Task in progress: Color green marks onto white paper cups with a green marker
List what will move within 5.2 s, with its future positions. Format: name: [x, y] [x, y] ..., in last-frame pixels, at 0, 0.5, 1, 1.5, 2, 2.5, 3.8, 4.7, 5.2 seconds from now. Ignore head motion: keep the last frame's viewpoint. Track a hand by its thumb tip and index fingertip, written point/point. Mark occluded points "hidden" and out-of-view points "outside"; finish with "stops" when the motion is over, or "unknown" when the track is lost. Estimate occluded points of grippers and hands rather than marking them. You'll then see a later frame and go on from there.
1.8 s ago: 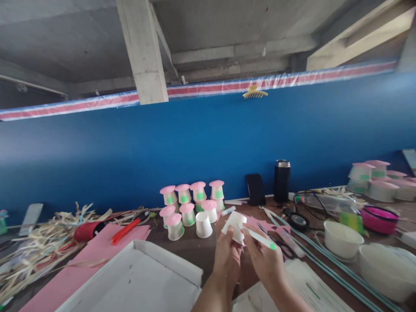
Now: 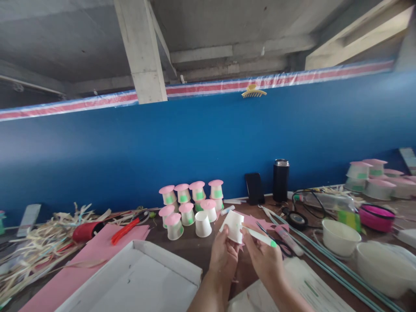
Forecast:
white paper cup: [233, 226] [233, 227] [230, 225] [229, 225] [236, 227] [245, 230] [234, 227] stops
green marker with white barrel: [259, 237] [259, 237] [261, 235] [265, 237] [266, 230] [270, 234] [265, 238] stops
left hand: [227, 225]/[229, 217] [227, 226]/[229, 221] [224, 224]/[222, 218] [222, 224]/[221, 219] [228, 224]/[228, 216] [253, 239]/[251, 222] [236, 236]/[232, 227] [233, 235]/[230, 230] [234, 235]/[231, 231]
right hand: [244, 231]/[240, 232] [242, 233]/[240, 228] [246, 231]/[243, 227] [249, 232]/[247, 223] [254, 222]/[251, 215] [254, 222]/[246, 215] [251, 231]/[248, 227] stops

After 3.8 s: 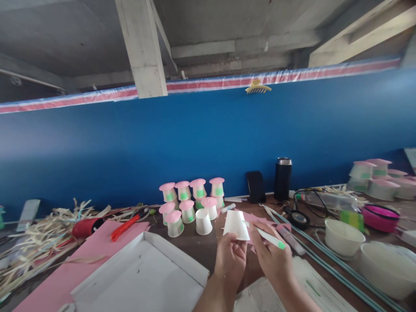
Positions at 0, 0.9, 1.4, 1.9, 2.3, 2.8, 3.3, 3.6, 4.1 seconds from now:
white paper cup: [236, 225] [237, 224] [237, 225] [236, 224] [235, 224] [232, 222] stops
green marker with white barrel: [267, 237] [270, 237] [268, 236] [267, 236] [264, 236] [261, 239] [256, 241] [260, 241] [264, 239]
left hand: [237, 234]/[233, 225] [235, 233]/[232, 228] [235, 234]/[233, 229] [235, 233]/[232, 227] [234, 232]/[230, 228] [231, 231]/[227, 231] [231, 232]/[225, 234] [231, 230]/[225, 233] [231, 230]/[226, 230]
right hand: [253, 229]/[250, 225] [255, 230]/[253, 225] [255, 230]/[252, 226] [254, 229]/[251, 228] [251, 231]/[250, 231] [249, 232]/[247, 233] [244, 236]/[243, 238] [247, 236]/[244, 236] [251, 232]/[248, 231]

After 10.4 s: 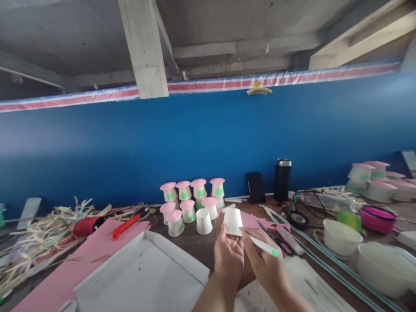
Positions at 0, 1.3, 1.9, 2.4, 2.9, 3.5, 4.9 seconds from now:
white paper cup: [233, 221] [240, 224] [241, 225] [237, 224] [236, 223] stops
green marker with white barrel: [261, 244] [269, 235] [267, 234] [274, 229] [270, 242] [262, 242] [260, 239]
left hand: [225, 223]/[229, 219] [244, 231]/[235, 214] [247, 236]/[239, 221] [242, 237]/[232, 219] [241, 239]/[231, 218] [246, 244]/[241, 217] [232, 223]/[235, 216]
right hand: [247, 237]/[241, 232] [254, 222]/[248, 218] [254, 223]/[248, 215] [266, 219]/[264, 212] [253, 232]/[250, 227] [246, 236]/[243, 235] [247, 233]/[244, 233]

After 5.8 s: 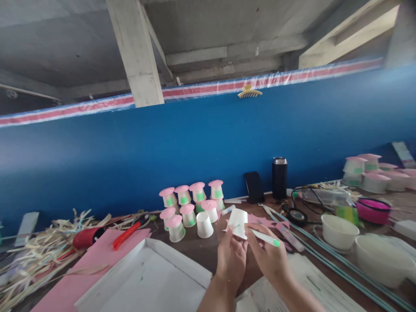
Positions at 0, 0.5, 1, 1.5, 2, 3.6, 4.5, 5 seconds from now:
right hand: [249, 231]/[246, 227] [249, 231]/[247, 225] [246, 233]/[243, 236] [249, 232]/[245, 229] stops

